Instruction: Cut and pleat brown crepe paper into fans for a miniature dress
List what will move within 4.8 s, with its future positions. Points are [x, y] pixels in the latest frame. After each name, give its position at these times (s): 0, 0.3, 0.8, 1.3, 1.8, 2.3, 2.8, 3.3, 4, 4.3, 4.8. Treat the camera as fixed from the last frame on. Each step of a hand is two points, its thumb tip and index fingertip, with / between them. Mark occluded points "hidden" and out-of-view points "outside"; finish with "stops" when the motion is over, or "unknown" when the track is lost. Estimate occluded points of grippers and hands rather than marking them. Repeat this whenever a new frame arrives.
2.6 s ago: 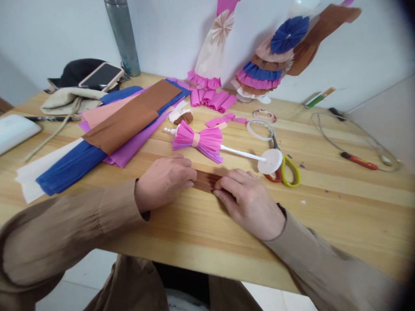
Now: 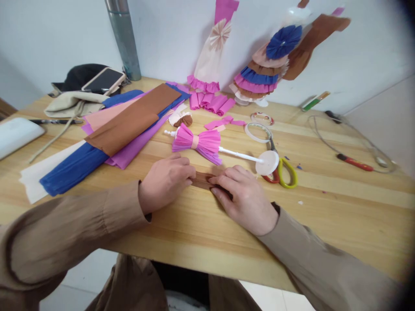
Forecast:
pleated brown crepe paper fan: [202, 180] [229, 177] [234, 162] [206, 169] [208, 165] [209, 168] [206, 179] [205, 184] [202, 183] [205, 181] [213, 181]
left hand: [190, 176]/[189, 183] [193, 164]/[193, 172] [191, 155]/[193, 161] [193, 165]/[190, 174] [193, 165]/[189, 174] [194, 167]/[193, 176] [188, 176]/[187, 185] [193, 176]/[193, 182] [193, 176]/[191, 184] [199, 181]/[194, 185] [197, 175]/[188, 184]
right hand: [214, 185]/[208, 183] [261, 169]/[251, 156] [261, 184]/[271, 155] [219, 179]/[216, 170] [222, 177]/[219, 169] [225, 176]/[224, 181] [213, 188]/[210, 169] [208, 188]/[204, 176] [209, 184]/[208, 183] [208, 183]/[210, 187] [223, 177]/[216, 170]

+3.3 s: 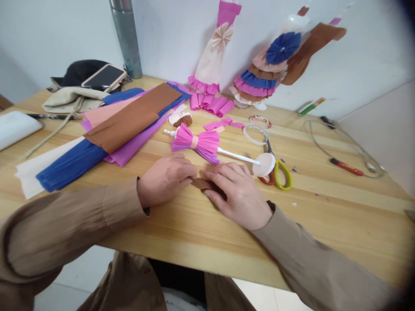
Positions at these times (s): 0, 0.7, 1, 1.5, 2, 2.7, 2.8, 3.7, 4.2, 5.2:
pleated brown crepe paper fan: [203, 183] [201, 183] [203, 180] [212, 180] [205, 177] [203, 185] [204, 185] [203, 169] [203, 169] [212, 172]
left hand: [192, 175]/[191, 181] [192, 175]/[189, 184] [198, 181]/[192, 185] [196, 174]/[187, 183] [198, 175]/[192, 178] [197, 174]/[192, 179] [198, 174]/[192, 179] [196, 167]/[191, 168] [193, 166]/[191, 167] [198, 176]/[191, 180]
right hand: [206, 187]/[203, 175] [207, 184]/[206, 183] [206, 183]/[207, 186] [221, 177]/[215, 170] [211, 180]/[210, 180] [208, 183]/[206, 181] [209, 181]/[208, 182] [233, 161]/[226, 158] [228, 163]/[219, 156] [223, 166]/[219, 162]

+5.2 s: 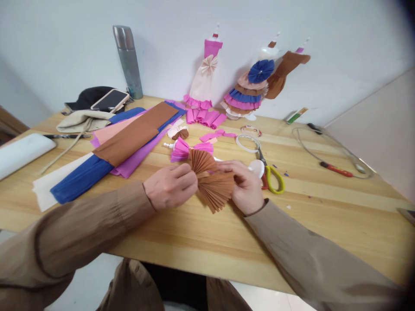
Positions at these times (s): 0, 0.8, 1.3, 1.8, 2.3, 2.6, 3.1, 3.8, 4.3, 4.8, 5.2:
pleated brown crepe paper fan: [209, 180] [195, 170] [195, 169] [199, 165] [206, 164] [202, 162] [200, 157] [216, 131] [186, 78] [283, 91] [273, 98]
mini mannequin in pink dress with peach sash: [193, 149] [193, 149] [193, 149] [193, 149] [193, 149] [193, 149] [193, 149] [195, 151] [213, 132] [250, 131] [250, 129]
left hand: [195, 184]/[190, 188] [198, 185]/[191, 192] [195, 186]/[195, 184] [195, 179]/[194, 181] [193, 171]/[194, 171] [188, 168]/[186, 173] [184, 159]/[186, 165] [204, 126]/[196, 138] [177, 94]/[180, 101] [252, 111]/[258, 106] [245, 116]/[251, 111]
right hand: [219, 174]/[214, 171] [204, 187]/[203, 187] [203, 187]/[202, 189] [219, 178]/[214, 167] [225, 173]/[219, 162] [224, 174]/[217, 165] [228, 173]/[222, 161] [224, 165]/[219, 159] [235, 158]/[229, 160] [222, 145]/[219, 154] [221, 145]/[219, 155]

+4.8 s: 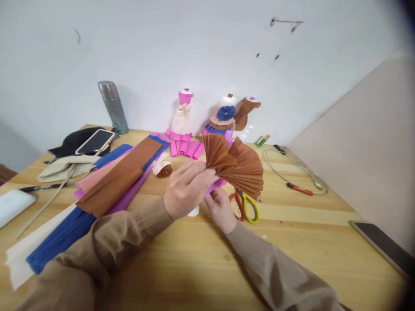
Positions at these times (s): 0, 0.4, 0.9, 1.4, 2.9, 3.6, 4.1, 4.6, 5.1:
pleated brown crepe paper fan: [232, 164] [229, 162] [226, 159] [224, 157] [214, 151] [205, 140] [207, 175] [204, 213] [202, 219]
mini mannequin in pink dress with peach sash: [219, 181] [219, 179] [216, 176] [222, 177] [219, 172] [227, 156] [224, 153] stops
left hand: [214, 176]/[216, 174] [212, 173]/[214, 171] [210, 169]/[214, 167] [210, 171]/[211, 170] [205, 162]/[202, 164] [197, 155]/[195, 160] [198, 187]/[196, 190] [192, 215]/[187, 218] [191, 218]/[185, 221]
right hand: [200, 189]/[199, 196] [199, 190]/[199, 196] [198, 190]/[199, 195] [200, 188]/[202, 195] [201, 185]/[200, 190] [209, 171]/[212, 181] [206, 176]/[208, 179] [212, 218]/[208, 197] [201, 210]/[198, 207]

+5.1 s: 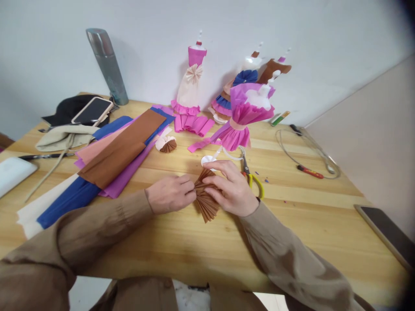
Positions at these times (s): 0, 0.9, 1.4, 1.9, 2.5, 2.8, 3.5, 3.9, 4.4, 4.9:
pleated brown crepe paper fan: [206, 194] [203, 180] [200, 182] [203, 202] [199, 198] [199, 190] [194, 174] [193, 166] [194, 168] [199, 174]
left hand: [194, 193]/[188, 195] [193, 186]/[188, 186] [192, 187]/[188, 188] [195, 194]/[196, 191] [198, 187]/[195, 189] [199, 186]/[192, 191] [194, 171]/[193, 177] [196, 174]/[191, 183] [200, 182]/[193, 189] [197, 178]/[194, 184]
right hand: [206, 186]/[202, 183] [220, 177]/[215, 177] [205, 185]/[201, 174] [202, 185]/[199, 185] [203, 182]/[199, 183] [207, 183]/[201, 176] [190, 190]/[195, 176] [200, 184]/[193, 178] [206, 182]/[198, 176] [195, 186]/[196, 175]

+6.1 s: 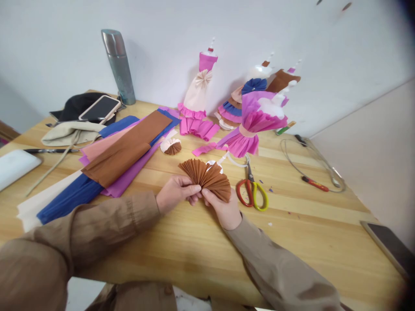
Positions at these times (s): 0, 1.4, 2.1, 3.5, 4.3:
pleated brown crepe paper fan: [206, 178] [208, 181] [210, 186] [212, 188] [214, 200]
scissors with red and yellow handles: [251, 185] [254, 182] [256, 214] [251, 209] [246, 205]
left hand: [207, 187]/[200, 194] [205, 186]/[197, 192] [210, 192]/[199, 198] [209, 195]/[198, 200] [206, 199]/[197, 204]
right hand: [202, 188]/[205, 198] [251, 189]/[255, 178] [255, 231]/[240, 201] [239, 212]/[238, 205] [231, 210]/[233, 195]

